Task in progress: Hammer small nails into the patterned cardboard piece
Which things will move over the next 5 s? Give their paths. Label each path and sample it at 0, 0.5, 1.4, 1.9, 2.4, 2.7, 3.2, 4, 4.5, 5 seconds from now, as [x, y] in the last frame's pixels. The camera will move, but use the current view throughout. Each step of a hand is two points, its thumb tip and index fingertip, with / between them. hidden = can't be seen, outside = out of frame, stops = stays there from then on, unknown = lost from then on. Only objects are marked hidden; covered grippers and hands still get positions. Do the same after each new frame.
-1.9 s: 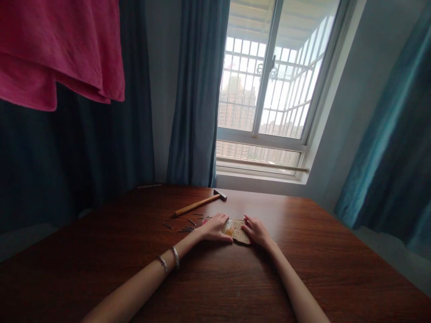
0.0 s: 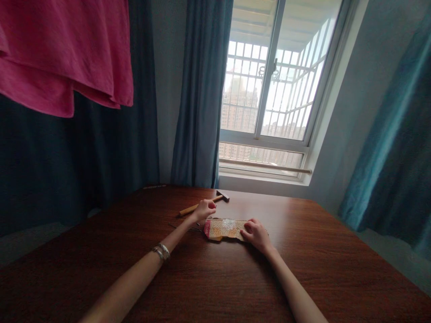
wooden-handled hammer: [203, 204] [203, 204] [203, 204] [203, 204] [203, 204] [205, 203] [210, 203] [237, 199] [247, 231] [246, 235]
small metal nail: [215, 208] [230, 220] stops
left hand: [215, 210]/[216, 210] [230, 219]/[230, 219] stops
right hand: [243, 230]/[245, 231] [243, 229]/[245, 228] [243, 229]/[245, 228] [245, 220]/[244, 218] [188, 208]/[189, 208] [187, 207]/[189, 209] [191, 207]/[196, 205] [243, 217]/[237, 208] [249, 243]/[247, 243] [246, 248]/[247, 251]

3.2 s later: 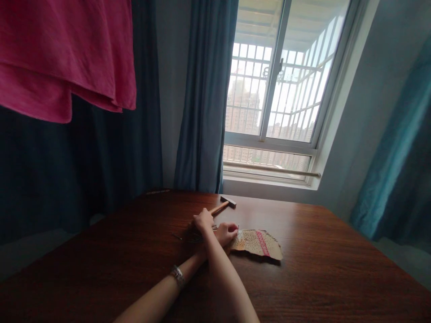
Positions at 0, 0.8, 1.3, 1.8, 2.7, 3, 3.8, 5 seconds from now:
wooden-handled hammer: [215, 211] [248, 210] [260, 249] [260, 253] stops
right hand: [196, 216]/[202, 213] [255, 231]/[248, 221] [264, 265]/[261, 263] [262, 271]/[262, 274] [263, 267]/[258, 264] [260, 267]/[255, 265] [261, 268]/[259, 270] [263, 267]/[258, 264]

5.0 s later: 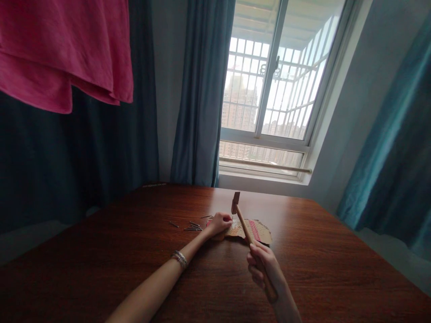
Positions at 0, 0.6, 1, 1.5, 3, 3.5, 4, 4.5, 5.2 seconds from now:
wooden-handled hammer: [247, 234] [247, 234] [247, 234] [245, 236] [246, 237] [272, 232] [281, 240] [279, 241] [277, 241]
right hand: [250, 244]/[247, 244] [250, 244]/[247, 245] [251, 244]/[249, 246] [248, 244]/[245, 246] [248, 246]/[249, 253] [270, 244]/[268, 240] [281, 249]/[279, 245] [279, 251]/[277, 247] [280, 252]/[282, 255]

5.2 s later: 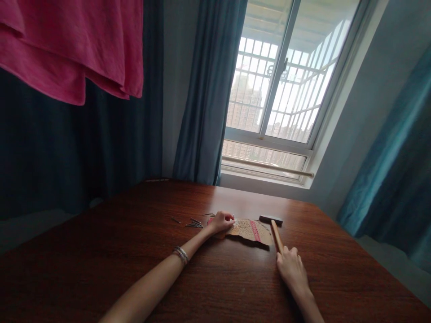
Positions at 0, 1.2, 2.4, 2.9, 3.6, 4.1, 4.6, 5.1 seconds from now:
small metal nail: hidden hidden [226, 202] [243, 218] [246, 215] [238, 219] [236, 220] [234, 220]
left hand: [234, 222]/[234, 221] [205, 216]/[205, 215] [223, 206]/[223, 207] [242, 221]/[241, 221] [238, 212]/[237, 212] [227, 215]/[231, 209] [227, 218]/[232, 213] [231, 219]/[234, 214]
right hand: [281, 253]/[283, 257] [251, 221]/[248, 218] [245, 219]/[242, 215] [242, 218]/[238, 220] [247, 215]/[245, 214] [238, 216]/[236, 216] [238, 218]/[235, 217] [237, 221]/[234, 221]

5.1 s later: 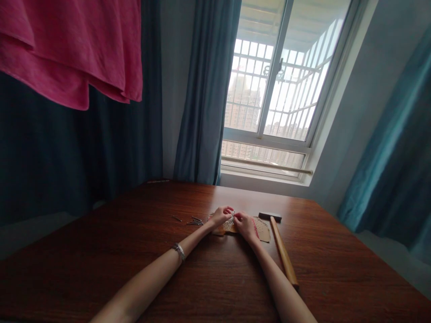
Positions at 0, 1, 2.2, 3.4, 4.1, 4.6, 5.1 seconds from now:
wooden-handled hammer: [279, 241] [279, 241] hidden [252, 224] stops

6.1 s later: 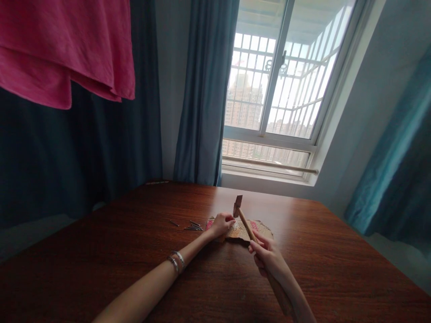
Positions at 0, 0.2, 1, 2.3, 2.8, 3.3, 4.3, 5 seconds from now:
wooden-handled hammer: [252, 236] [252, 234] [250, 236] [249, 236] [250, 236] [250, 236] [249, 235] [276, 235]
right hand: [251, 239]/[250, 228] [251, 239]/[250, 227] [250, 240]/[248, 227] [248, 241]/[248, 228] [249, 240]/[249, 228] [250, 240]/[249, 228] [250, 240]/[248, 227] [274, 240]/[275, 228]

